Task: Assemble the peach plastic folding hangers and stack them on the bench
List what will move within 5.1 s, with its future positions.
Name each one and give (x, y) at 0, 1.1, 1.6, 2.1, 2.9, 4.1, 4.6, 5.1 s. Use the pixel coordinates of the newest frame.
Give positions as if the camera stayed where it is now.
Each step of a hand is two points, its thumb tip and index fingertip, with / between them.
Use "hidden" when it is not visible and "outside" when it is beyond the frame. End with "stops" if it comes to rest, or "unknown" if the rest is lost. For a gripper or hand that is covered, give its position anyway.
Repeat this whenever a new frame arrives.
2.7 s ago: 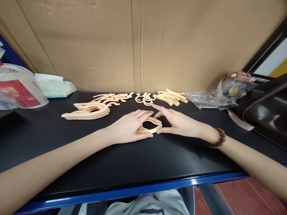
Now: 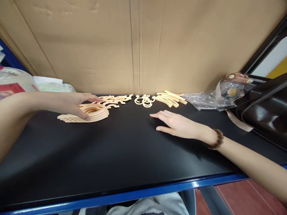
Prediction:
notched peach hanger end piece: hidden hidden hidden hidden (114, 88) (144, 135) stops
notched peach hanger end piece: hidden hidden hidden hidden (115, 85) (154, 135) stops
peach hanger hook: hidden hidden hidden hidden hidden (147, 103) (148, 99) (139, 116)
left hand: (91, 117)/(99, 102) (89, 118)/(105, 101) (103, 100)/(105, 90) (122, 100)/(118, 99) (117, 81)/(116, 83) (142, 102)/(144, 103) (145, 103)/(144, 105) (139, 120)/(137, 122)
right hand: (158, 128)/(150, 116) (158, 128)/(150, 117) (158, 128)/(150, 117) (157, 128)/(150, 118) (158, 128)/(150, 120) (179, 99)/(176, 95) (173, 98)/(174, 96) (173, 97)/(175, 100)

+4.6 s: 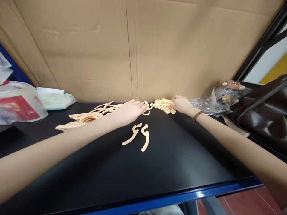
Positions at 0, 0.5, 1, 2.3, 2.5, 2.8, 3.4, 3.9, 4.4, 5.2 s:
peach hanger hook: (145, 107) (137, 125) (145, 134) stops
curved peach hanger arm: hidden hidden (161, 91) (137, 126) (135, 127) (134, 124) (131, 119) (128, 112) (135, 125) (133, 127)
curved peach hanger arm: hidden hidden (164, 96) (150, 121) (149, 122) (149, 124) (151, 123) (151, 119) (155, 121) (163, 126)
left hand: (143, 111)/(142, 113) (136, 129)/(135, 131) (144, 121)/(145, 122) (130, 114)/(127, 123) (130, 111)/(123, 123) (128, 111)/(123, 124) (119, 110)/(124, 113) (127, 109)/(126, 108) (140, 126)/(141, 124) (139, 130)/(140, 126)
right hand: (170, 105)/(172, 103) (170, 104)/(172, 106) (169, 100)/(169, 106) (160, 123)/(157, 120) (160, 122)/(159, 123) (160, 122)/(159, 125) (162, 120)/(159, 121) (163, 116)/(163, 121) (164, 117)/(168, 123) (167, 125)/(168, 126)

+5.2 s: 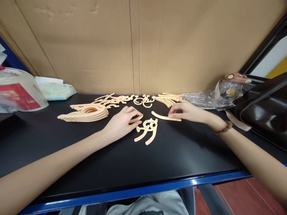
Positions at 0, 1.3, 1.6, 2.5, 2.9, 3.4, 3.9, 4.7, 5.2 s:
peach hanger hook: (148, 125) (153, 132) (154, 114) (165, 105) (163, 109) (163, 108) (157, 111) (155, 112) (154, 111)
curved peach hanger arm: (135, 118) (127, 119) (130, 119) (135, 120) (134, 120) (134, 122) (135, 125) stops
curved peach hanger arm: (166, 118) (157, 116) stops
left hand: (141, 121)/(142, 117) (146, 133)/(142, 133) (145, 114)/(142, 117) (142, 121)/(138, 117) (143, 122)/(141, 121) (145, 124)/(147, 126) (150, 129)/(150, 131) (147, 131)/(149, 131) (148, 131)/(147, 131)
right hand: (169, 117)/(170, 118) (158, 118)/(162, 126) (161, 118)/(154, 123) (160, 111)/(160, 117) (159, 115)/(156, 117) (162, 113)/(160, 114) (159, 118)/(157, 119) (156, 119)/(156, 118) (155, 119)/(155, 119)

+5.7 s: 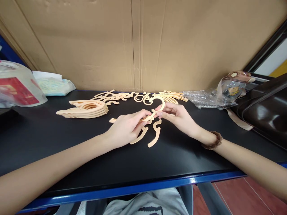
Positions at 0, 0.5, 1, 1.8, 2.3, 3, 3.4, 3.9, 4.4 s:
peach hanger hook: (159, 105) (142, 95) (142, 98) (149, 105) (150, 107) (150, 105) (150, 105) (146, 103) (147, 103)
curved peach hanger arm: (134, 121) (130, 115) (130, 119) (128, 125) (129, 126) (129, 125) stops
curved peach hanger arm: (162, 114) (163, 114) (162, 113) (157, 118) (157, 119) (156, 120) (156, 121) (154, 122) (153, 122)
left hand: (146, 122)/(150, 117) (139, 112)/(141, 109) (142, 111)/(143, 114) (146, 117)/(151, 117) (146, 119)/(150, 119) (147, 120)/(147, 122) (147, 119)/(146, 121) (144, 118)/(144, 119) (142, 118)/(144, 119)
right hand: (158, 112)/(156, 111) (162, 115)/(163, 116) (160, 115)/(160, 116) (158, 120)/(155, 119) (159, 122)/(154, 120) (162, 120)/(155, 118) (161, 121)/(154, 119) (159, 124)/(154, 121) (157, 125)/(152, 121)

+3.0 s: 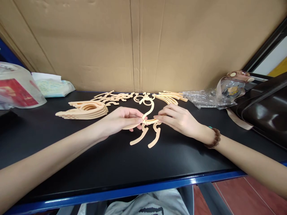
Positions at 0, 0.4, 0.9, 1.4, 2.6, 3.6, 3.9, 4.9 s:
notched peach hanger end piece: (142, 136) (142, 136) (142, 136) (142, 136) (142, 136) (137, 120) (138, 121) (142, 123)
peach hanger hook: (150, 106) (150, 106) (146, 103) (147, 104) (171, 97) (181, 95) (178, 96) (174, 103)
curved peach hanger arm: (130, 126) (130, 125) (130, 124) (130, 124) (196, 119) (200, 117) (195, 118) (187, 117)
curved peach hanger arm: (156, 121) (156, 121) (154, 122) (154, 122) (154, 116) (162, 113) (160, 116) (158, 122)
left hand: (147, 120)/(148, 123) (147, 119)/(146, 121) (144, 119)/(144, 119) (143, 119)/(144, 120) (150, 119)/(155, 118) (143, 121)/(134, 126) (144, 117)/(136, 126) (147, 126)/(137, 130)
right hand: (162, 121)/(155, 119) (161, 121)/(154, 120) (159, 124)/(154, 121) (157, 125)/(152, 121) (156, 121)/(150, 111) (160, 115)/(159, 116) (159, 119)/(156, 118) (156, 124)/(158, 124)

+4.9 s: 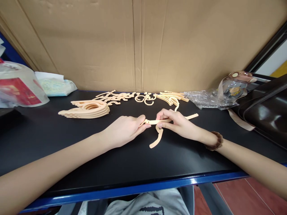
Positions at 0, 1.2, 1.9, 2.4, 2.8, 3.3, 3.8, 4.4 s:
notched peach hanger end piece: (143, 122) (144, 122) (145, 124) (136, 119) (134, 116) (125, 118) (126, 120) (128, 122)
notched peach hanger end piece: (159, 136) (159, 136) (159, 136) (159, 136) (159, 136) (159, 136) (166, 125) (173, 126)
peach hanger hook: (175, 103) (171, 108) (168, 110) (166, 109) (165, 109) (164, 109) (161, 110) (162, 110)
curved peach hanger arm: (189, 117) (190, 118) (188, 116) (191, 114) (191, 113) (173, 114) (175, 114) hidden
curved peach hanger arm: (160, 121) (159, 122) (158, 122) (153, 119) (151, 116) (151, 120) (150, 122) (146, 123)
left hand: (149, 125)/(139, 130) (147, 124)/(137, 126) (146, 125)/(137, 128) (141, 118)/(136, 120) (138, 115)/(133, 117) (145, 122)/(147, 122) (144, 124)/(144, 124) (140, 126)/(123, 117)
right hand: (158, 123)/(160, 124) (156, 124)/(156, 124) (156, 124)/(155, 125) (162, 117)/(159, 116) (162, 117)/(158, 116) (166, 131)/(172, 127) (164, 136)/(179, 137) (165, 126)/(166, 128)

